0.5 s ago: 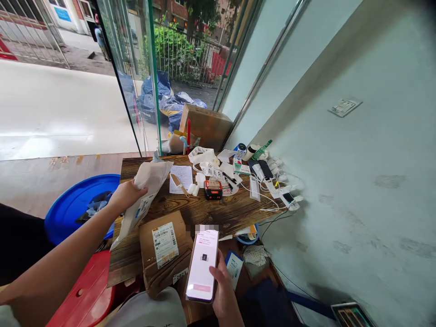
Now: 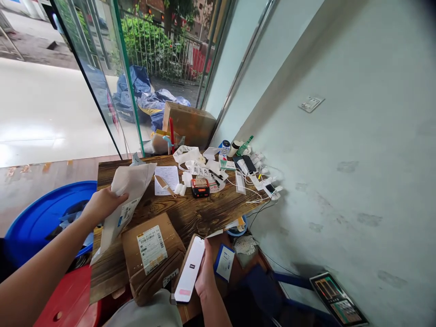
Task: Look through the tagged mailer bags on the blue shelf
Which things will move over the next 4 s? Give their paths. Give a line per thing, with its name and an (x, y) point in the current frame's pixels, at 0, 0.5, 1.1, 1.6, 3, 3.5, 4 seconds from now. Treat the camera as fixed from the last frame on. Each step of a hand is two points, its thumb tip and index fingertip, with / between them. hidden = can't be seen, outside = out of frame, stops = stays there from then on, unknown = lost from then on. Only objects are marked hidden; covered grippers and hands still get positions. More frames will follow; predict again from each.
smartphone: (190, 269) (191, 261) (190, 258) stops
right hand: (204, 238)/(192, 241) (198, 251)/(196, 245) (197, 242)/(195, 238) (195, 249)/(195, 240) (191, 248)/(192, 238) (191, 256)/(192, 236) (193, 255)/(193, 235)

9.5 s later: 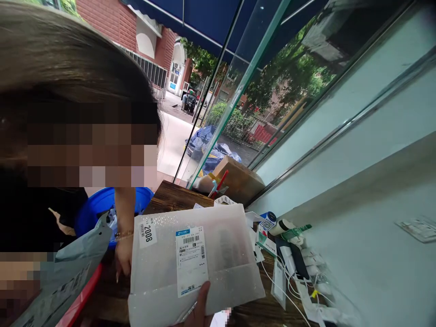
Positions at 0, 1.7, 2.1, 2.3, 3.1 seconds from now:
white bubble mailer: hidden (196, 320) (193, 303) (194, 297) (179, 282)
grey-green mailer bag: (72, 277) (72, 277) (72, 277) (72, 277) (120, 248)

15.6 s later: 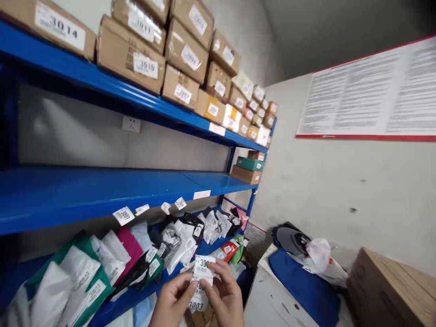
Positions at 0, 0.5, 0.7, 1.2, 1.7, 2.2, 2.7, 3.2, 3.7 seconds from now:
strip of numbered stickers: (201, 282) (169, 291) (171, 284) (151, 275) (144, 269) (145, 268) (145, 267) (151, 265) (151, 283)
black mailer bag: (140, 268) (140, 268) (140, 268) (140, 268) (140, 253) (137, 261) stops
left hand: (197, 280)/(203, 279) (168, 284)/(170, 290) (169, 277)/(168, 287) (153, 277)/(155, 277) (146, 264)/(142, 272) (143, 266)/(141, 275) (142, 266)/(140, 274) (148, 261)/(149, 269) (149, 275)/(153, 282)

